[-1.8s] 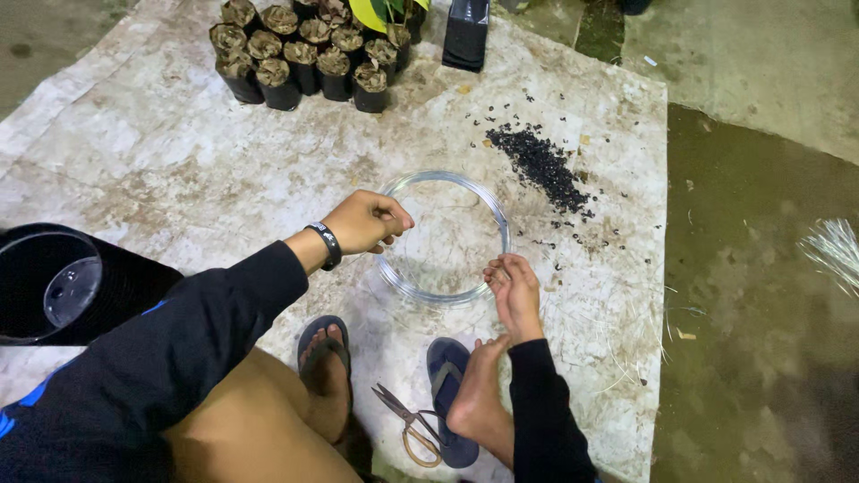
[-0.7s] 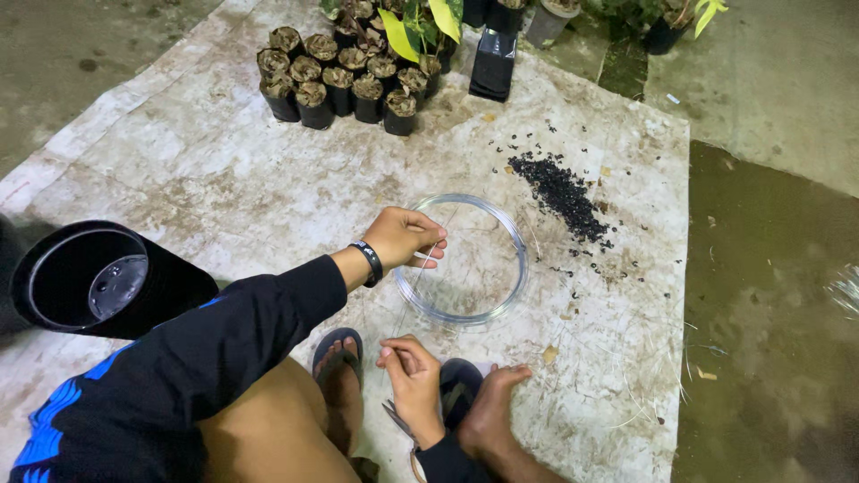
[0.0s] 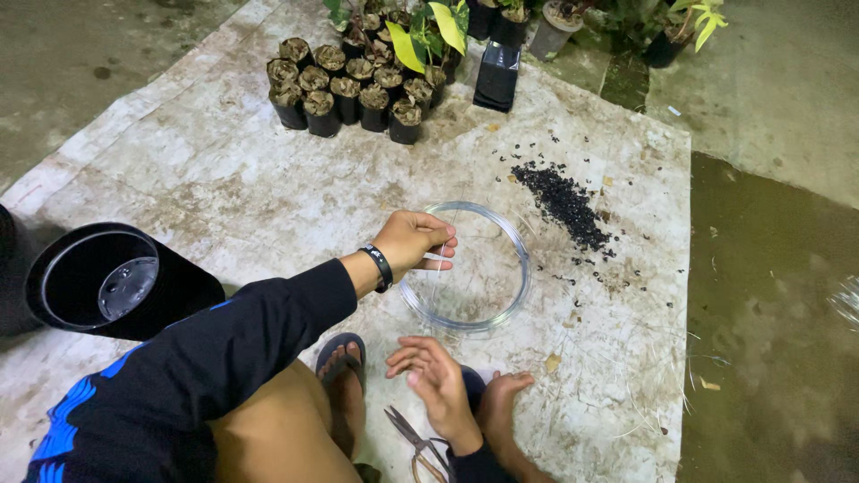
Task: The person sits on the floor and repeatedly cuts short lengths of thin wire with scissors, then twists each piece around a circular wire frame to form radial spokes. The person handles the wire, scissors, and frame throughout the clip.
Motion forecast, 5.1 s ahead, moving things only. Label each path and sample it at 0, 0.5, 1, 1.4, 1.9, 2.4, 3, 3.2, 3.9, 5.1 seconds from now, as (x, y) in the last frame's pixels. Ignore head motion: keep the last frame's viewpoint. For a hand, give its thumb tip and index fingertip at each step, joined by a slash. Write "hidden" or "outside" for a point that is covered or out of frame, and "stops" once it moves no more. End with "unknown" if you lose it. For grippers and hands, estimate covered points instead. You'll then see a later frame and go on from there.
thin silver wire strand: (438, 282) (439, 280) (445, 280) (458, 276) (464, 272) (470, 273) (488, 253) stops
left hand: (451, 231)/(452, 236) (448, 219)/(451, 224) (451, 223)/(455, 227) (457, 217)/(461, 221) (458, 212)/(462, 212) (472, 222)/(475, 221) (481, 227)/(482, 226) (484, 228)/(485, 228) (487, 233)/(483, 218) (481, 227)/(476, 214)
right hand: (409, 368)/(403, 341) (423, 351)/(417, 351) (433, 374)/(426, 365) (461, 346)/(450, 343) (466, 340)/(461, 338) (467, 340)/(463, 338) (495, 270)/(490, 262) (497, 268)/(491, 265) stops

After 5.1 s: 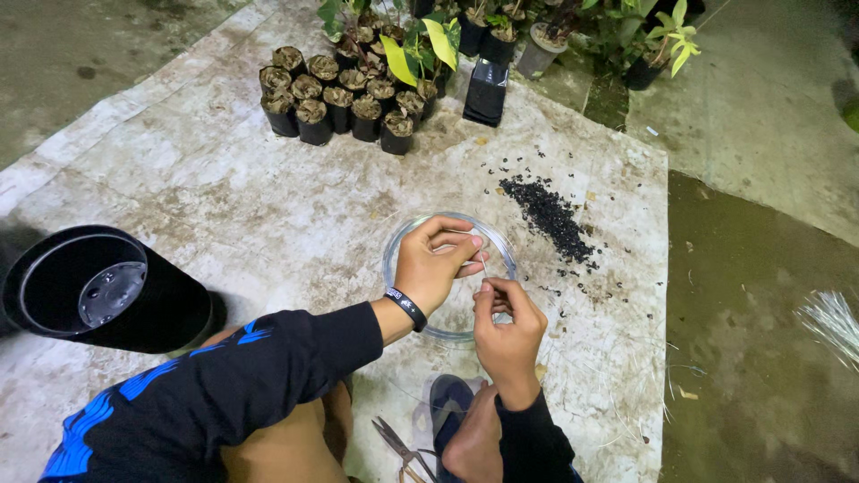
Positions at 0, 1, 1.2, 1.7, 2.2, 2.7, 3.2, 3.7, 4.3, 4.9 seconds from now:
thin silver wire strand: (485, 268) (483, 264) (479, 263) (481, 278) (495, 278) (483, 274) (472, 277) (475, 283) (482, 277) (472, 278)
left hand: (475, 242)/(470, 229) (463, 220)/(459, 210) (455, 208)/(451, 200) (451, 201)/(443, 191) (493, 284)/(485, 285) (483, 272)/(479, 276) (456, 225)/(460, 233) (467, 235)/(465, 239) (479, 279)/(475, 282) (463, 240)/(467, 245)
right hand: (485, 285)/(485, 283) (495, 291)/(483, 290) (489, 303)/(478, 300) (488, 312)/(478, 312) (499, 296)/(489, 295) (489, 292)/(479, 290) (479, 311)/(466, 307) (479, 307)/(469, 306) (486, 292)/(475, 292) (473, 305)/(460, 301)

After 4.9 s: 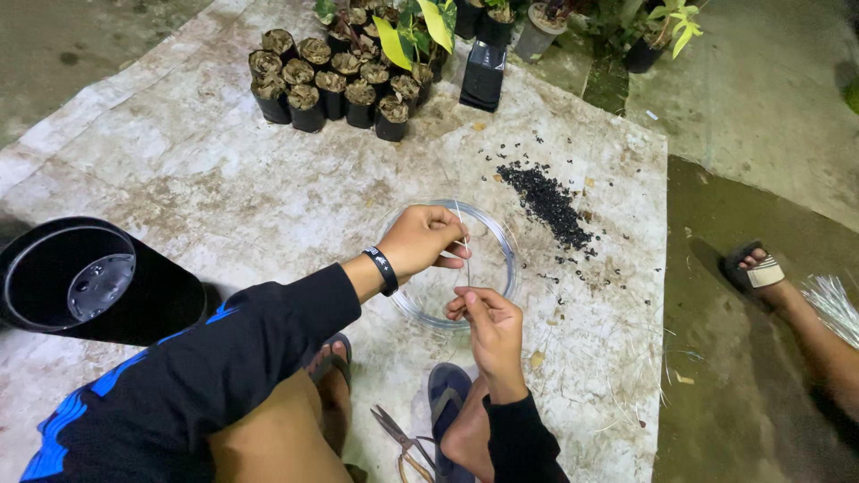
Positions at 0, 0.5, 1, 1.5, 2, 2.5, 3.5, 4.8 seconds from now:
thin silver wire strand: (468, 267) (463, 271) (465, 272) (467, 287) (467, 311) (473, 298) (475, 313) (493, 338)
left hand: (460, 228)/(464, 234) (460, 227)/(462, 234) (458, 228)/(460, 233) (469, 249)/(467, 229) (466, 315)/(459, 311) (463, 301)/(455, 299) (461, 309)/(454, 311) (457, 318)/(453, 319)
right hand: (470, 294)/(457, 291) (461, 304)/(452, 301) (464, 302)/(455, 300) (471, 302)/(462, 303) (473, 318)/(469, 321) (480, 302)/(478, 306) (487, 327)/(485, 315) (531, 351)/(531, 363)

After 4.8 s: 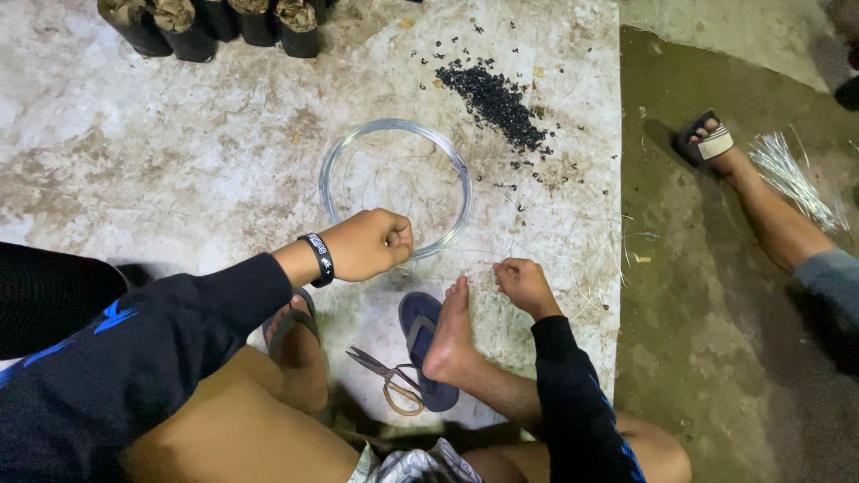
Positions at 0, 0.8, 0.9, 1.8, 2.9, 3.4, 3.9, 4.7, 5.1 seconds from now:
metal scissors: (391, 374) (391, 374) (391, 374) (391, 374) (387, 373) (435, 359) (439, 332) (446, 320) (442, 316)
thin silver wire strand: (452, 263) (457, 253) (447, 255) (430, 268) (435, 259) stops
left hand: (405, 254)/(402, 255) (419, 255)/(413, 255) (421, 259)/(414, 258) (424, 272)/(420, 274) (418, 267)/(412, 270) (421, 262)/(417, 268) (420, 264)/(417, 265) (420, 267)/(415, 266) (423, 272)/(418, 269)
right hand: (495, 266)/(497, 277) (493, 252)/(486, 239) (462, 259)/(457, 248) (434, 273)/(434, 270) (471, 282)/(453, 285) (420, 385)/(421, 362) (452, 314)/(448, 293) (426, 340)/(432, 328) (421, 343)/(444, 286)

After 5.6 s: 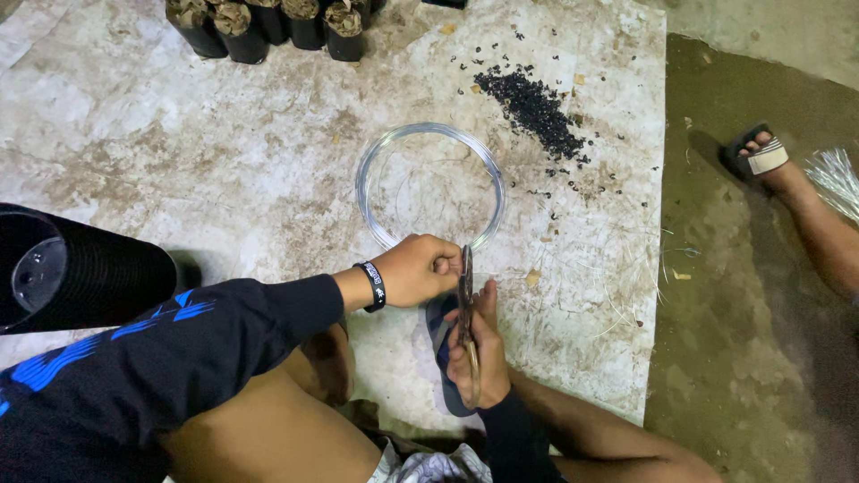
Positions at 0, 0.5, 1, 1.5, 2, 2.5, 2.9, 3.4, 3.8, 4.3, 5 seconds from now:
metal scissors: (467, 319) (467, 318) (470, 313) (467, 307) (458, 301) (460, 296) (454, 298) (453, 308) (457, 308) (455, 301) (404, 371)
thin silver wire strand: (471, 267) (471, 267) (473, 265) (474, 260) (468, 254) (469, 252) (466, 251) (463, 257) (465, 257) (468, 257) (443, 232)
left hand: (453, 280)/(452, 277) (455, 279)/(451, 275) (456, 275)/(455, 270) (454, 267)/(451, 265) (451, 258)/(447, 257) (452, 256)/(446, 258) (449, 255)/(445, 256) (447, 264)/(441, 265) (449, 264)/(445, 264) (450, 253)/(444, 254) (459, 238)/(451, 244)
right hand: (444, 331)/(447, 307) (452, 338)/(465, 292) (460, 350)/(450, 304) (474, 300)/(456, 303) (444, 310)/(442, 311) (456, 301)/(443, 299) (441, 301)/(438, 303) (439, 316)/(438, 315) (445, 316)/(440, 310) (457, 309)/(445, 304) (494, 289)/(472, 288)

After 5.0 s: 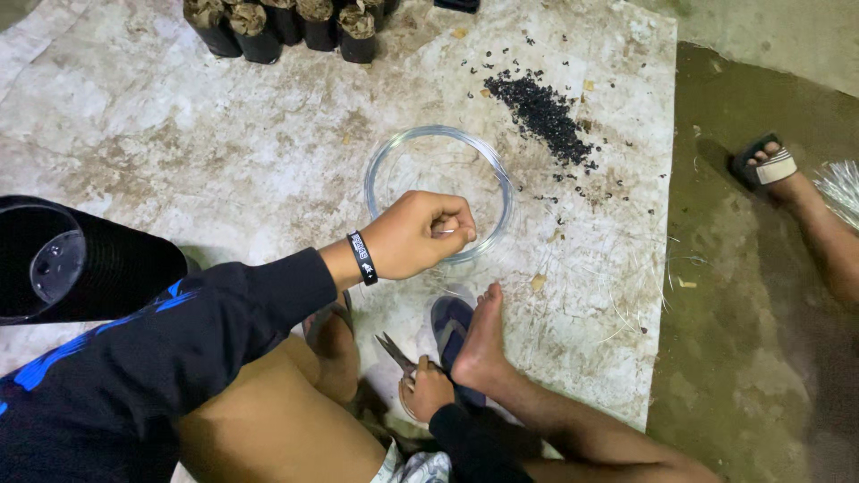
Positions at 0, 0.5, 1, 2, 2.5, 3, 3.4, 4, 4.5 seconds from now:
thin silver wire strand: (454, 232) (469, 264) (475, 267) (479, 259) (482, 259) (477, 256) (494, 258) (744, 331) (728, 281)
left hand: (470, 239)/(461, 244) (481, 270)/(472, 269) (479, 277)/(473, 274) (481, 262)/(475, 261) (479, 259)/(478, 260) (482, 258)/(476, 253) (475, 265)/(469, 259) (465, 275)/(459, 270) (447, 267)/(438, 267)
right hand: (500, 291)/(477, 290) (481, 290)/(477, 282) (491, 280)/(492, 274) (488, 264)/(488, 265) (487, 264)/(486, 263) (492, 265)/(492, 263) (524, 263)/(521, 266) (787, 328)/(766, 345) (766, 291)/(757, 297)

